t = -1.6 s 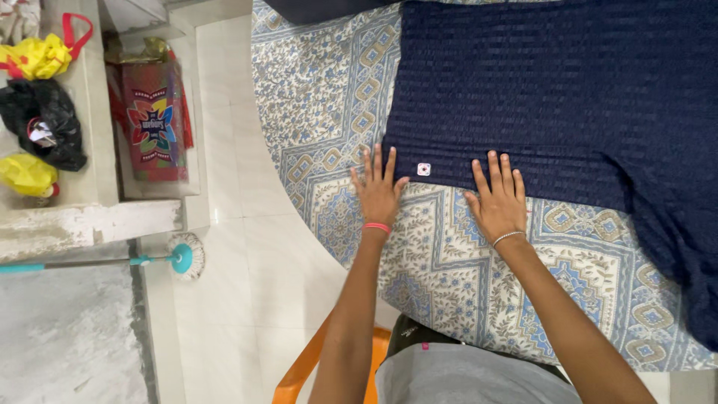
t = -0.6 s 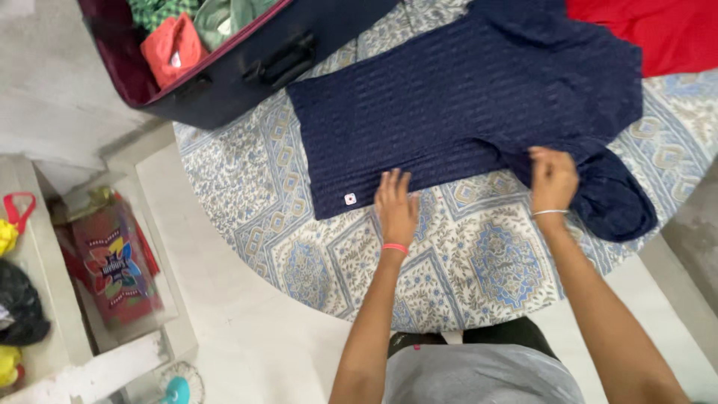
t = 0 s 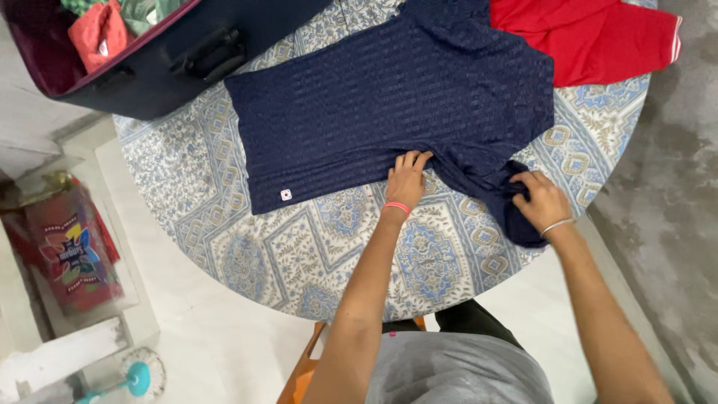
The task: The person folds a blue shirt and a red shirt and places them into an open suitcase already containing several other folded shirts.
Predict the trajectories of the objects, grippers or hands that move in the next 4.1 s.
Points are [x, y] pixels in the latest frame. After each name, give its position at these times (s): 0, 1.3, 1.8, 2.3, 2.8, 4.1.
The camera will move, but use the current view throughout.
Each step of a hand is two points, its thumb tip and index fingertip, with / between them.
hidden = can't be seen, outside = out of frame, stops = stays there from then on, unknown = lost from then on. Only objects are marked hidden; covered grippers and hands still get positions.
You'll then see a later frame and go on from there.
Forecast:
left hand: [421, 177]/[430, 153] [457, 185]/[451, 151] [479, 135]/[489, 121] [494, 109]/[491, 103] [480, 114]/[478, 101] [508, 111]/[512, 88]
right hand: [513, 200]/[517, 180] [535, 112]/[538, 114] [511, 135]/[517, 117] [510, 151]/[521, 139] [510, 154]/[522, 137] [535, 134]/[542, 118]

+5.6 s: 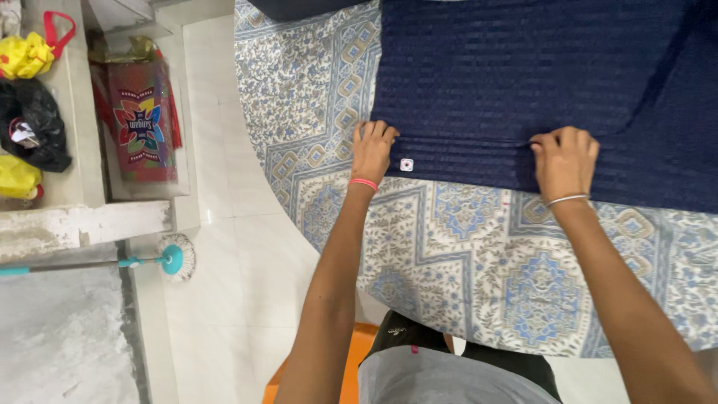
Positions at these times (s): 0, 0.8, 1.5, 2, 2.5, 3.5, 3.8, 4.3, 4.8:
navy blue long-sleeved shirt: [595, 95] [611, 100] [587, 94] [582, 93] [619, 85] [598, 108] [599, 111] [606, 103] [587, 101]
left hand: [387, 142]/[396, 132] [422, 161]/[413, 132] [705, 69]/outside outside [487, 18]/[503, 17] [393, 125]/[380, 106] [477, 154]/[481, 121] [607, 162]/[622, 125] [664, 126]/[679, 81]
right hand: [534, 146]/[536, 142] [484, 168]/[495, 141] [647, 117]/[676, 88] [649, 113]/[677, 81] [667, 110]/[646, 99] [604, 172]/[613, 173] [641, 172]/[635, 171] outside outside

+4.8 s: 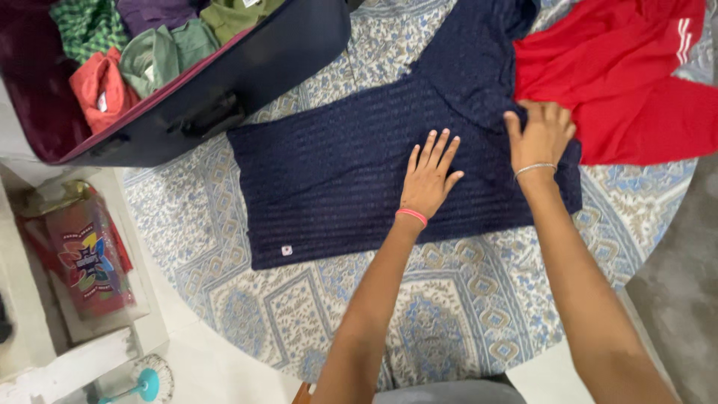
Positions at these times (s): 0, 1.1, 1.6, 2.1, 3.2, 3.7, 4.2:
navy blue long-sleeved shirt: [402, 166] [418, 156] [405, 186] [396, 188] [414, 184] stops
left hand: [463, 173]/[456, 138] [260, 134]/[260, 115] [255, 188]/[263, 169] [266, 199]/[268, 179] [421, 171]/[412, 137] [414, 175]/[411, 135] [418, 181]/[424, 156]
right hand: [512, 116]/[524, 108] [394, 96]/[392, 87] [406, 166]/[395, 159] [393, 165]/[389, 159] [453, 37]/[461, 12] [520, 196]/[504, 176] [534, 130]/[533, 130]

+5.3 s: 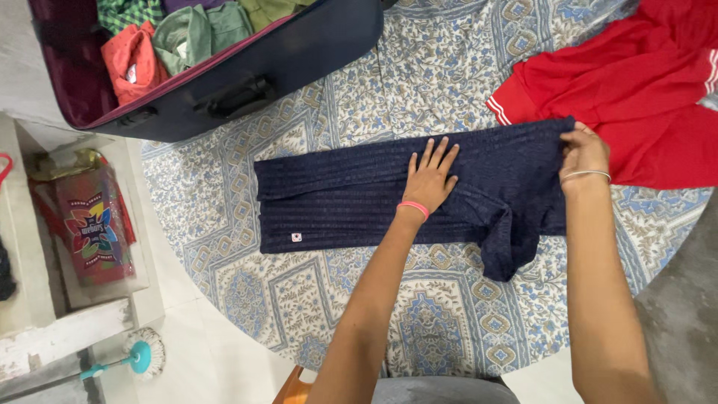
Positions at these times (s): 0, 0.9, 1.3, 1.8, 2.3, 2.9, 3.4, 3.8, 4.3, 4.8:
navy blue long-sleeved shirt: [438, 193] [435, 185] [426, 193] [434, 178] [416, 184] [398, 186] [388, 189] [397, 190] [425, 194] [458, 203]
left hand: [456, 177]/[457, 144] [367, 181]/[375, 165] [348, 192]/[353, 180] [302, 183]/[298, 183] [286, 185]/[279, 182] [318, 186]/[312, 159] [297, 178]/[277, 154] [311, 192]/[298, 166] [381, 241]/[375, 212] [490, 267]/[503, 229]
right hand: [566, 128]/[575, 117] [444, 189]/[442, 171] [458, 193]/[454, 189] [370, 202]/[355, 169] [367, 205]/[355, 175] [319, 179]/[324, 154] [309, 185]/[317, 157] [385, 193]/[413, 162] [451, 226]/[466, 206] [548, 260]/[546, 247]

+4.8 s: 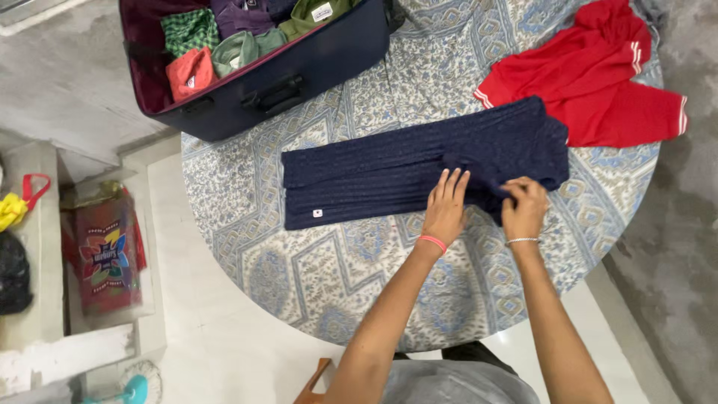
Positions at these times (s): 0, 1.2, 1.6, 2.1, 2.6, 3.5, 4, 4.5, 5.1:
navy blue long-sleeved shirt: [432, 163] [423, 156] [423, 154] [420, 158] [422, 154] [417, 156] [418, 159] stops
left hand: [463, 211]/[467, 173] [397, 140]/[392, 143] [374, 160]/[366, 153] [462, 180]/[449, 148] [439, 155]/[431, 153] [463, 176]/[457, 148] [444, 167]/[441, 147] [364, 198]/[348, 185] [353, 184]/[353, 191]
right hand: [508, 201]/[504, 190] [485, 158]/[488, 146] [465, 141]/[468, 135] [487, 158]/[484, 142] [489, 145]/[489, 138] [478, 123]/[484, 120] [476, 123]/[483, 111] [426, 185]/[424, 157] [403, 202]/[399, 170]

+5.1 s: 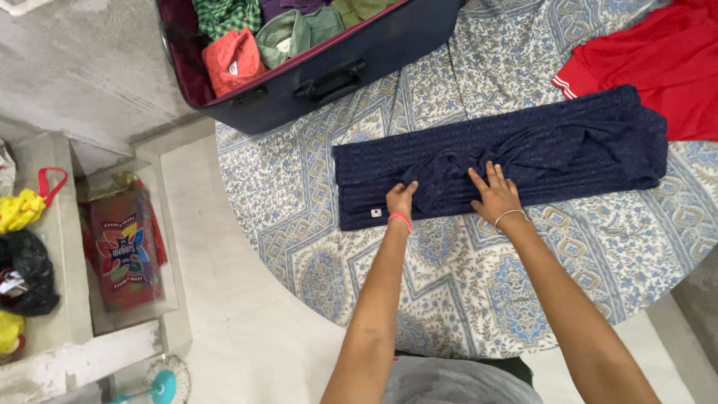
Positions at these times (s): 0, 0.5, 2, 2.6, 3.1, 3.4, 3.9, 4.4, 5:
left hand: [416, 180]/[412, 187] [381, 143]/[376, 142] [460, 186]/[458, 165] [525, 163]/[517, 166] [543, 179]/[528, 185] [530, 185]/[507, 193] [443, 188]/[439, 178] [376, 172]/[359, 172] [362, 173]/[346, 166]
right hand: [474, 204]/[472, 169] [462, 192]/[462, 152] [527, 165]/[523, 161] [578, 121]/[580, 114] [568, 112]/[576, 104] [578, 110]/[589, 104] [528, 168]/[529, 148] [439, 192]/[436, 171] [418, 196]/[418, 172]

